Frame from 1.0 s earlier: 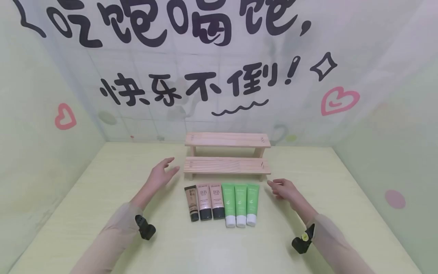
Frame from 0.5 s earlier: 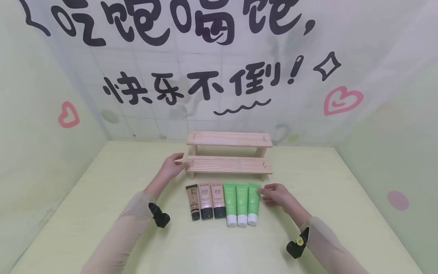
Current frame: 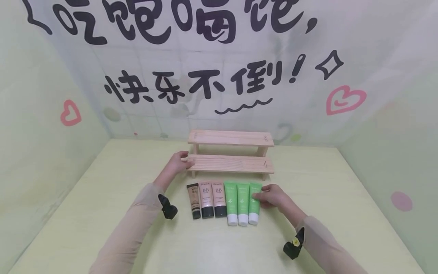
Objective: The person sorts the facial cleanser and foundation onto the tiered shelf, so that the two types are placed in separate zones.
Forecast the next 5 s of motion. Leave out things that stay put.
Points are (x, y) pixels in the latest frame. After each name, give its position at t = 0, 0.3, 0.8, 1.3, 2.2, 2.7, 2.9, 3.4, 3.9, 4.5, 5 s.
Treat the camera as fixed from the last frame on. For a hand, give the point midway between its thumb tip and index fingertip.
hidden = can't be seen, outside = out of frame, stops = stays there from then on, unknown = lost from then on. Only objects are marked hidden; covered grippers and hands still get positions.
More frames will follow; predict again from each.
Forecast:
green cleanser tube with white cap: (255, 202) (254, 203) (254, 204) (257, 205) (250, 194) (238, 176) (232, 169) (224, 159) (221, 151) (215, 142) (211, 129)
right hand: (260, 195) (259, 196) (257, 197) (260, 198) (249, 186) (236, 170) (231, 163) (224, 152) (221, 146) (215, 136) (213, 122)

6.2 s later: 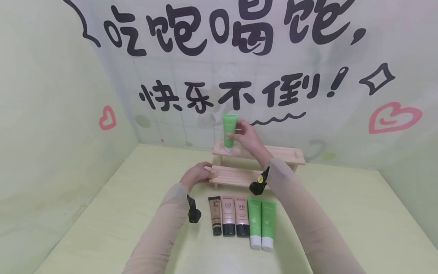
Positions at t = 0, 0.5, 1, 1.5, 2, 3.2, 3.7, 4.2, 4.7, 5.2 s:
right hand: (230, 128) (234, 132) (252, 140) (258, 147) (264, 160) (276, 189) (278, 203) (273, 208) (271, 211) (269, 211)

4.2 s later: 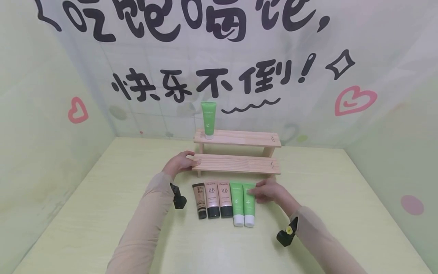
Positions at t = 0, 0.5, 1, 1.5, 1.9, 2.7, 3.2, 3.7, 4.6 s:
green cleanser tube with white cap: (250, 205) (249, 204) (250, 203) (252, 203) (253, 200) (253, 183) (252, 174) (252, 167) (245, 143)
right hand: (253, 191) (251, 194) (250, 194) (251, 193) (251, 190) (252, 174) (252, 163) (252, 156) (247, 134)

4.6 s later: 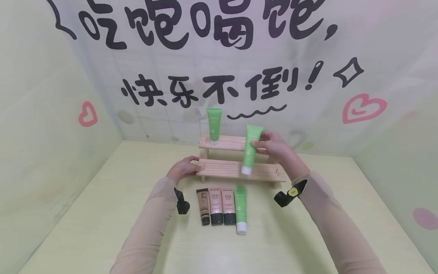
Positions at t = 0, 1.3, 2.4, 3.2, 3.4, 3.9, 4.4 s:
green cleanser tube with white cap: (250, 149) (251, 130) stops
right hand: (253, 140) (254, 121) (251, 119) (254, 126) (257, 127) (263, 140) (258, 160)

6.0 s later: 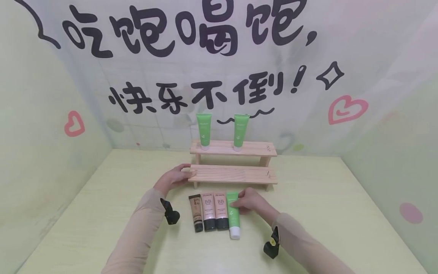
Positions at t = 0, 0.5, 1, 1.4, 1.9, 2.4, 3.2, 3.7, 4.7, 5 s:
green cleanser tube with white cap: (233, 215) (233, 215) (232, 215) (234, 216) (241, 213) (250, 201) (260, 175) (264, 165) (268, 138) (268, 132)
right hand: (235, 204) (233, 204) (233, 204) (233, 204) (239, 201) (249, 190) (260, 164) (266, 154) (273, 127) (273, 122)

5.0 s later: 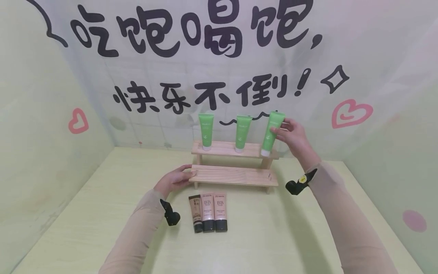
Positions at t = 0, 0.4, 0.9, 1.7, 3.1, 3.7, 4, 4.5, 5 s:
pink BB cream tube with black cap: (220, 212) (220, 212) (220, 212) (220, 212) (220, 212) (220, 212) (220, 211) (223, 209) (230, 203)
right hand: (276, 124) (271, 124) (273, 128) (275, 148) (228, 200) (219, 208) (219, 206) (223, 206) (230, 197)

